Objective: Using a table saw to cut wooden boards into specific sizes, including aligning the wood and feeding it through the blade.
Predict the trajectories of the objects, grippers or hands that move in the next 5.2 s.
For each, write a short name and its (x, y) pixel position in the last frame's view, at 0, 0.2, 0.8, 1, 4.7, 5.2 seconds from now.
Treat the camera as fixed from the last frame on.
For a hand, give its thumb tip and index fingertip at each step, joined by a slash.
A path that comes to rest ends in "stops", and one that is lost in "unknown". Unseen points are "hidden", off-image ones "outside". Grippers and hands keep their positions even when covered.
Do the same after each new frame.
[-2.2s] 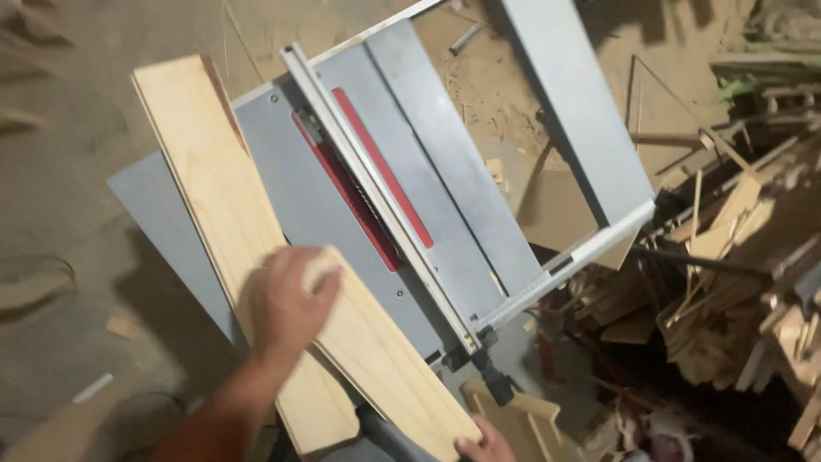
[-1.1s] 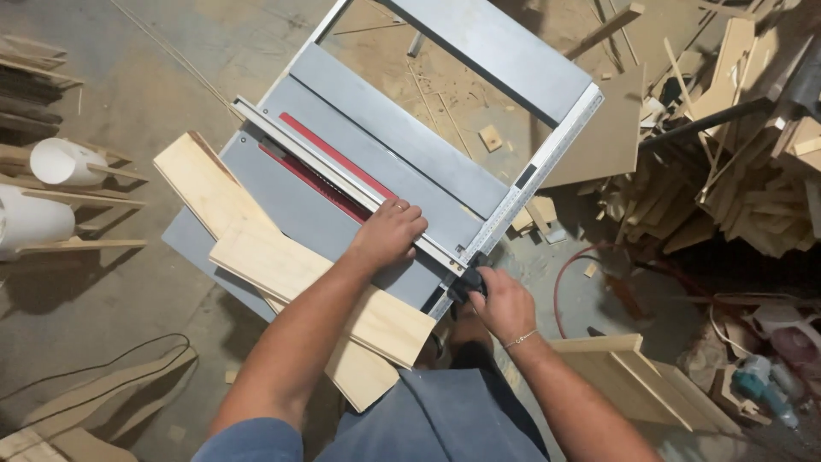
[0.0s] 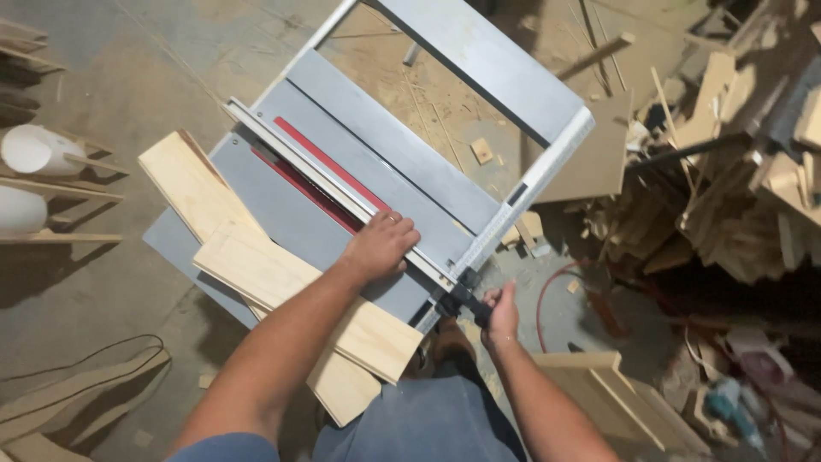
left hand: (403, 264)/(409, 243) (405, 264)/(410, 243) (398, 277)/(403, 241) (336, 331)/(291, 311) (373, 305)/(366, 301) (386, 306)/(373, 304)
right hand: (512, 283)/(485, 298) (510, 279)/(481, 295) (454, 330)/(448, 341) (436, 333)/(434, 334) unknown

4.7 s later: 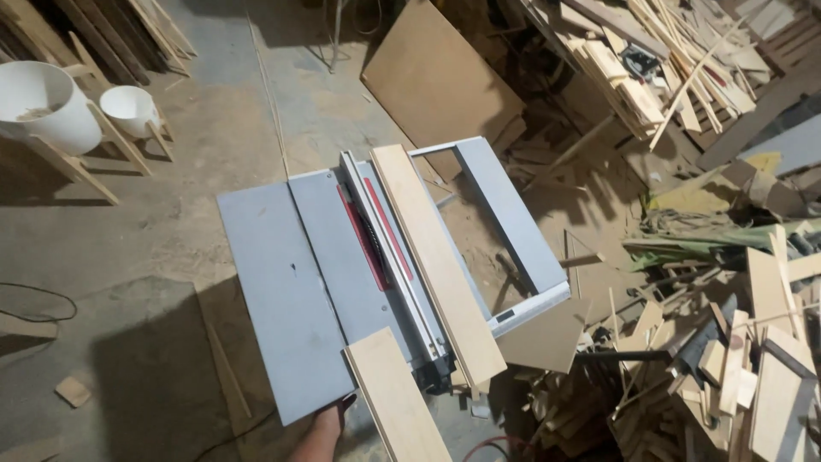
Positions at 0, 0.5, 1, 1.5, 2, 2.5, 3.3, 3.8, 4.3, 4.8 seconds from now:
short pine board: hidden hidden (400, 392) (403, 377) (401, 363) (395, 348) (386, 321) (381, 309) (377, 299) (375, 290)
left hand: (348, 357)/(338, 354) (351, 370)/(335, 366) (374, 412)/(368, 374) (387, 382)/(371, 331) (385, 368)/(369, 317) (379, 349)/(361, 301) (368, 323)/(352, 276) (363, 312)/(348, 265) (361, 302)/(348, 263) (373, 316)/(363, 284)

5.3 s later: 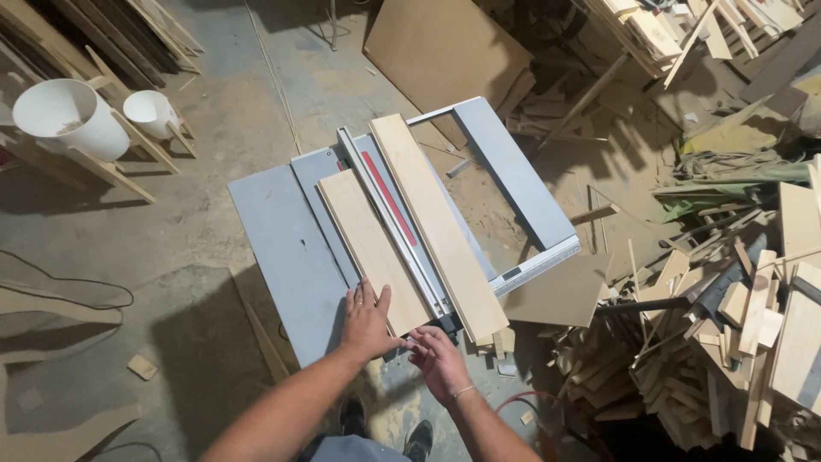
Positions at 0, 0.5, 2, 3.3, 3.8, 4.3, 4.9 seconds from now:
short pine board: (375, 253) (370, 247) (374, 228) (364, 210) (360, 205) (356, 200) (349, 193)
left hand: (411, 345)/(387, 285) (405, 330)/(383, 278) (404, 308)/(390, 267) (393, 289)/(377, 246) (389, 284)/(375, 242) (387, 279)/(371, 237) (381, 271)/(367, 231)
right hand: (423, 334)/(419, 332) (416, 328)/(408, 325) (442, 318)/(434, 302) stops

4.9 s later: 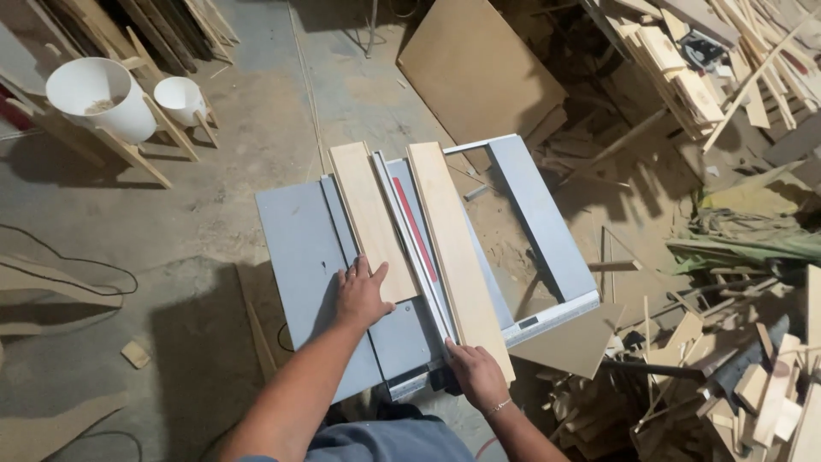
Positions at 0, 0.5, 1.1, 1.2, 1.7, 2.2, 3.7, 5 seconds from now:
short pine board: (373, 222) (373, 215) (370, 216) (368, 217) (367, 210) (365, 203) (350, 166) (319, 212)
thin wooden offcut strips: hidden hidden (389, 217) (389, 217) (388, 213) (386, 206) (382, 122) hidden
left hand: (395, 307)/(385, 263) (392, 300)/(383, 259) (384, 295)/(380, 259) (386, 298)/(380, 260) (384, 290)/(379, 253) (378, 281)/(374, 245) (363, 245)/(363, 207) (316, 277)/(304, 265)
right hand: (450, 360)/(446, 341) (423, 235)/(427, 227) (360, 151)/(368, 161) (358, 153)/(366, 161) (366, 147)/(370, 154) (364, 141)/(366, 148) (367, 25)/(376, 38) (518, 289)/(522, 283)

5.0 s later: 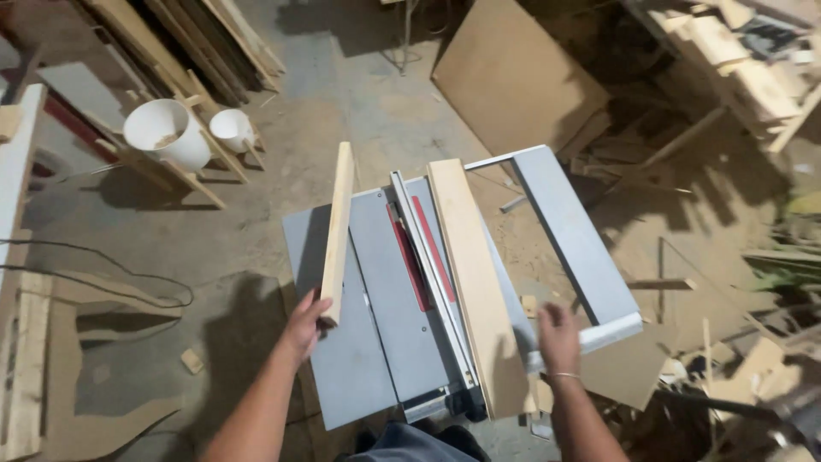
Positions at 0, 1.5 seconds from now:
short pine board: (337, 234) (599, 264)
left hand: (332, 297)/(324, 284) (487, 419)/(473, 406)
right hand: (540, 312)/(546, 305) (615, 304)/(624, 305)

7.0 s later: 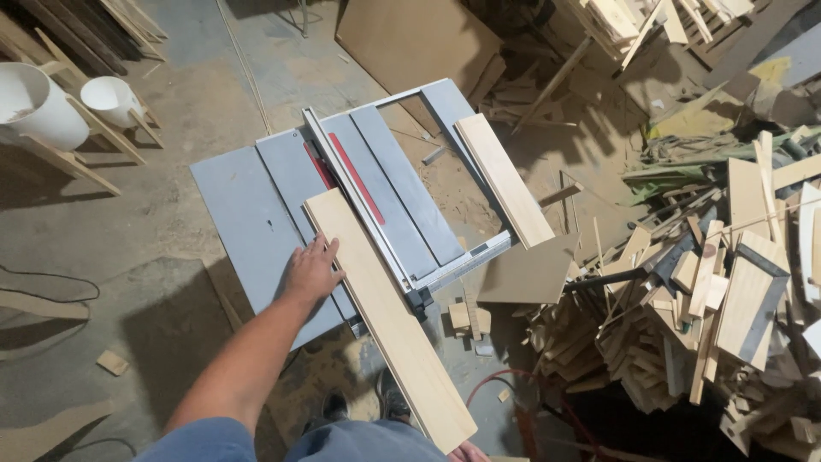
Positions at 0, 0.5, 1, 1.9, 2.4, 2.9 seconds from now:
long pine board: (387, 317) (385, 312) (381, 307) (373, 291) (368, 285) (363, 274)
left hand: (345, 272)/(336, 240) (355, 292)/(342, 254) (350, 286)/(338, 245) (344, 269)/(330, 229) (338, 262)/(326, 223) (332, 252)/(325, 225)

